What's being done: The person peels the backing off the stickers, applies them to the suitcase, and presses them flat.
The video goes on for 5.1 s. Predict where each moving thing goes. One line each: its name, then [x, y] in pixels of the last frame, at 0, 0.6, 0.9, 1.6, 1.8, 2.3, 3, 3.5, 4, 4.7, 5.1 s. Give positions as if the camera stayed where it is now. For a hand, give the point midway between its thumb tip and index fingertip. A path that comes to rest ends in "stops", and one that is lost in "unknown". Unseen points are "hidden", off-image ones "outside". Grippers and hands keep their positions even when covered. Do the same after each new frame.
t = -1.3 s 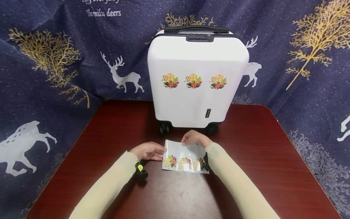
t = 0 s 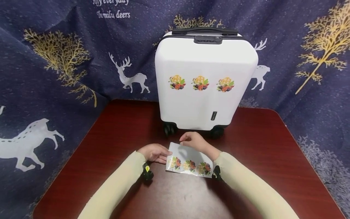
right hand: [180, 143] [174, 156] [172, 158] [170, 158] [170, 158] [169, 157] [169, 157] [171, 159] stops

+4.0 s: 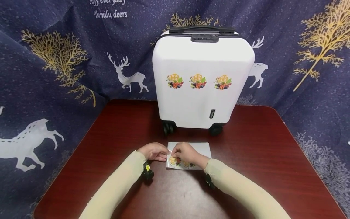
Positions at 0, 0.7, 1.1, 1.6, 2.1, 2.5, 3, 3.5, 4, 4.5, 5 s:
colorful fruit sticker: [175, 161] [175, 161] [176, 161] [176, 162] [176, 162] [177, 162] [178, 162] [180, 160] [181, 153] [179, 143] [176, 128]
right hand: [172, 157] [173, 157] [173, 157] [174, 158] [175, 158] [176, 157] [178, 157] [180, 155] [183, 150] [182, 141] [179, 125]

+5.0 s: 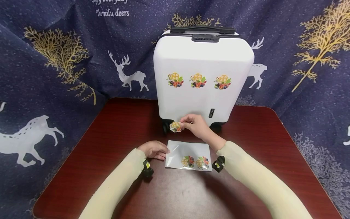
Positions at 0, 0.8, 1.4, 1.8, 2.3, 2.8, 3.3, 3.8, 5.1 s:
colorful fruit sticker: [176, 127] [172, 109] [172, 102] stops
right hand: [179, 124] [175, 106] [174, 100] [176, 100] [176, 100] [178, 100] [177, 99] [178, 100] [180, 107]

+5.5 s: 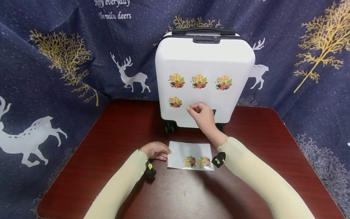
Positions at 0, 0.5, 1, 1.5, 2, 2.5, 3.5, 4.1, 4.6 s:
left hand: [170, 153] [170, 153] [170, 152] [170, 153] [171, 152] [177, 150] stops
right hand: [188, 109] [192, 120] [191, 137] [191, 149] [191, 155] [193, 153] [188, 156] [185, 154] [185, 154]

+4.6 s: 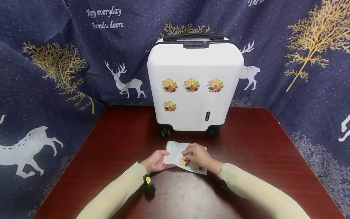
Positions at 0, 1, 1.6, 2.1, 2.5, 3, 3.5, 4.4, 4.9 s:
glossy white sticker backing sheet: [186, 158] [192, 158] [191, 160] [192, 158] stops
left hand: [173, 155] [175, 154] [177, 153] [178, 149] stops
right hand: [182, 157] [187, 156] [187, 155] [186, 151] stops

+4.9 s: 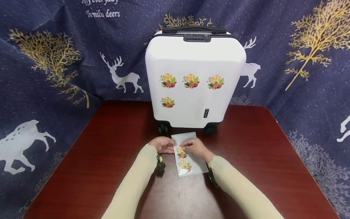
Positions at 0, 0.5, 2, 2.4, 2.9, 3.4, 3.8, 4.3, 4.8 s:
colorful fruit sticker: [182, 153] [181, 153] [179, 150] [180, 150] [180, 149] [181, 148] [183, 148] [186, 143] [188, 133]
right hand: [181, 148] [181, 149] [181, 146] [182, 146] [182, 146] [184, 145] [186, 145] [188, 140] [191, 130]

